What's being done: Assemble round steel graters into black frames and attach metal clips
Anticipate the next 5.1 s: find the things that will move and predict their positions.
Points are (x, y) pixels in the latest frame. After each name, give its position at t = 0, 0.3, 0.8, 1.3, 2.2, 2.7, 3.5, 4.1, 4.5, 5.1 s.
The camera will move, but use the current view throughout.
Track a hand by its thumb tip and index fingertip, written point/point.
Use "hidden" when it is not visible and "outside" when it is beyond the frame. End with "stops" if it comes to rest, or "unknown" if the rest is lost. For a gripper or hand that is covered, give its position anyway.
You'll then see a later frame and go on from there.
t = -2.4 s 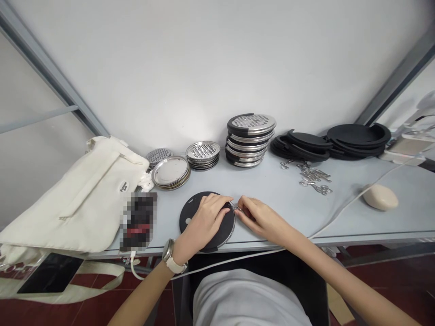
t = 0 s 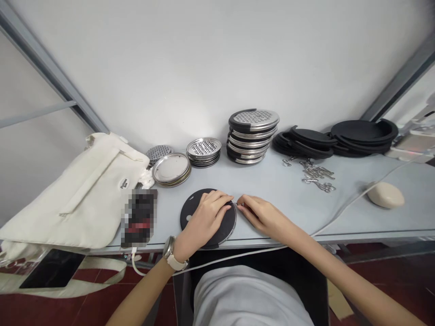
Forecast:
round grater in black frame: (208, 218) (208, 219) (208, 219) (208, 219) (208, 218) (208, 218) (208, 218) (209, 214) (209, 207) (206, 204)
small metal clip: (236, 203) (235, 202) (236, 201) (235, 202) (235, 202) (236, 201) (235, 202) (236, 202) (235, 198) (234, 191)
left hand: (229, 206)/(240, 199) (229, 206)/(239, 199) (229, 206)/(239, 199) (229, 205)/(236, 199) (229, 206)/(236, 201) (229, 206)/(236, 204) (230, 206)/(238, 203) (228, 202)/(238, 198) (226, 194)/(235, 190) (225, 192)/(230, 190)
right hand: (241, 208)/(240, 211) (242, 207)/(240, 210) (242, 205)/(241, 210) (241, 207)/(240, 210) (241, 207)/(241, 210) (242, 206)/(240, 210) (243, 206)/(240, 209) (241, 205)/(236, 207) (237, 198)/(238, 203) (238, 192)/(238, 199)

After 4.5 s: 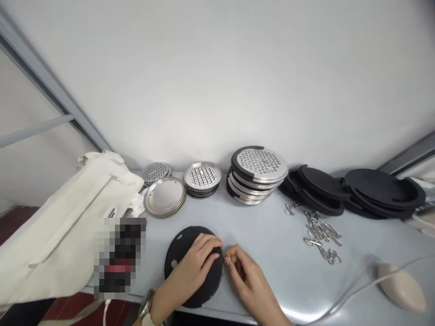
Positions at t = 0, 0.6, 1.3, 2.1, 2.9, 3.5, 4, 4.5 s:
round grater in black frame: (194, 266) (193, 259) (193, 260) (196, 258) (209, 225) stops
small metal clip: (225, 255) (226, 246) (224, 244) (225, 245) (231, 216) (230, 212) stops
left hand: (216, 252)/(226, 247) (215, 246)/(222, 245) (216, 247)/(223, 246) (219, 243)/(226, 241) (229, 219)/(234, 212) stops
right hand: (228, 257)/(228, 263) (230, 250)/(229, 256) (229, 252)/(226, 254) (228, 248)/(228, 254) (231, 219)/(234, 224) (233, 215)/(240, 226) stops

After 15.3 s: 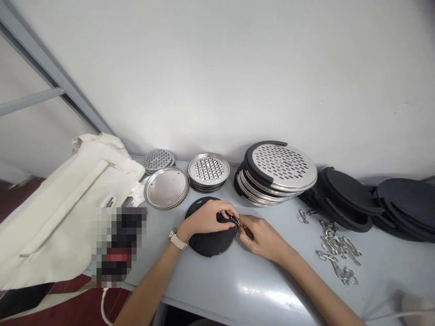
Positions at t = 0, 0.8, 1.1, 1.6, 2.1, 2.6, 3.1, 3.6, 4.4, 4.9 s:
right hand: (242, 229)/(241, 233) (238, 226)/(246, 236) (236, 225)/(247, 237) (238, 223)/(246, 237) (237, 223)/(246, 237) (238, 223)/(247, 236) (239, 226)/(244, 230) (241, 224)/(240, 231) (238, 221)/(243, 236) (238, 221)/(242, 236)

